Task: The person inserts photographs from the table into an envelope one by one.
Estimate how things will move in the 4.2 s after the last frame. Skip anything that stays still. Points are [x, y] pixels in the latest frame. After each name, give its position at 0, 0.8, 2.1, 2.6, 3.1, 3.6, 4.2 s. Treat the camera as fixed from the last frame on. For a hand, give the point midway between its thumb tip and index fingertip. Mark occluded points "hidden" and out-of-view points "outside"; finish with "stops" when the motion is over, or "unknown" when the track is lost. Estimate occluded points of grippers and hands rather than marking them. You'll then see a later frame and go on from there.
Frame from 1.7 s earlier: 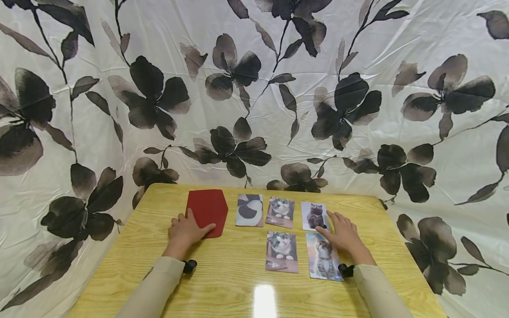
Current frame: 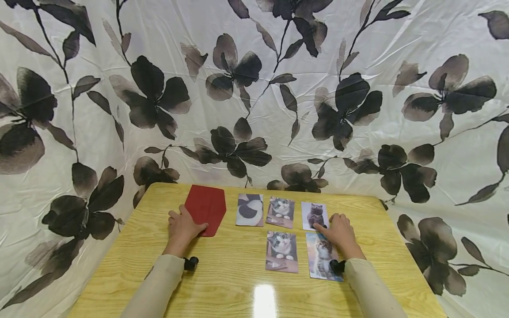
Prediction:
red envelope: [204, 210] [208, 207] [222, 207] stops
dark cat photo with white background: [315, 216] [315, 217] [315, 216] [316, 206] [296, 200] [273, 203] [252, 202]
left hand: [189, 216] [193, 217] [206, 217] [208, 219] stops
right hand: [314, 223] [315, 224] [319, 219] [319, 213] [299, 210] [276, 211] [257, 210]

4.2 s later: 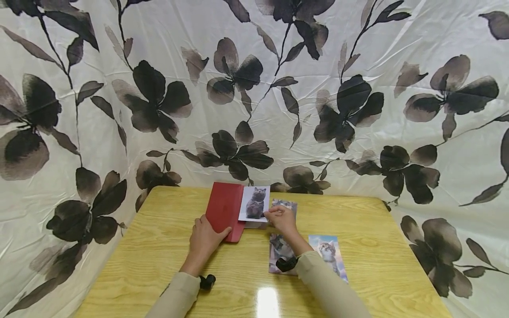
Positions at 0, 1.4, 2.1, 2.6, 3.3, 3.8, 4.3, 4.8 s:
dark cat photo with white background: [254, 204] [244, 201] [243, 201] [240, 201] [239, 202] [239, 203] [235, 203] [231, 203]
right hand: [259, 212] [245, 208] [241, 207] [234, 207] [231, 208] [234, 209] [247, 207] [266, 209]

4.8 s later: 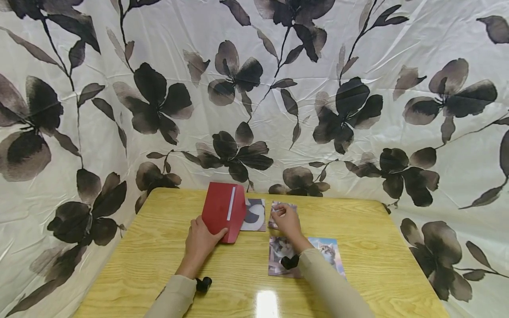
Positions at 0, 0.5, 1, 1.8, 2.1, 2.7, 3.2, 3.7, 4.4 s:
gray and white kitten photo: [282, 216] [282, 216] [282, 216] [282, 216] [282, 215] [282, 217] [283, 214] [283, 207] [276, 201]
right hand: [266, 210] [281, 216] [282, 223] [282, 226] [283, 225] [286, 221] [286, 221] [286, 216] [278, 212]

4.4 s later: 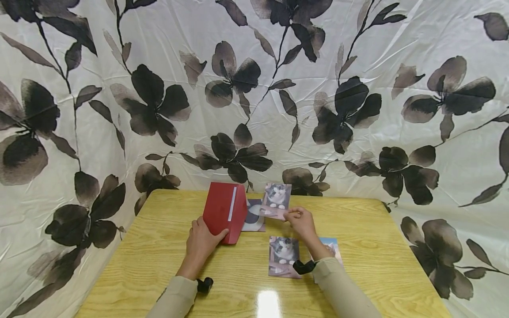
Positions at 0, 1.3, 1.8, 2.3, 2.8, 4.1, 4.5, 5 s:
gray and white kitten photo: [275, 201] [250, 207] [249, 208] [247, 207] [246, 206] [241, 205] stops
right hand: [278, 213] [255, 218] [252, 218] [247, 218] [246, 215] [236, 211] [234, 211] [230, 211]

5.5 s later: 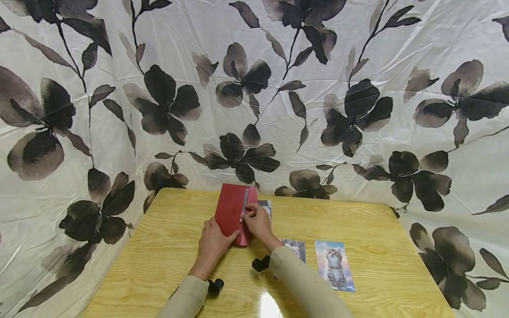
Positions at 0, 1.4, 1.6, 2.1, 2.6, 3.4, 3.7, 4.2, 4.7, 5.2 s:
right hand: [237, 210] [264, 216] [263, 218] [261, 222] [259, 224] [260, 226] [260, 225] [259, 222] [260, 218] [264, 215]

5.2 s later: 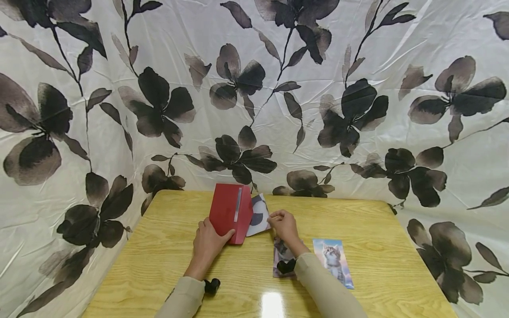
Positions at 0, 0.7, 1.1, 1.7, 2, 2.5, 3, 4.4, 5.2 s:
curled gray and white cat photo: [258, 215] [267, 203] [263, 204] [251, 208] [250, 209] [249, 209] [250, 210] [246, 204] [242, 206]
right hand: [262, 216] [273, 213] [268, 215] [257, 218] [256, 219] [254, 219] [254, 219] [246, 213] [238, 214]

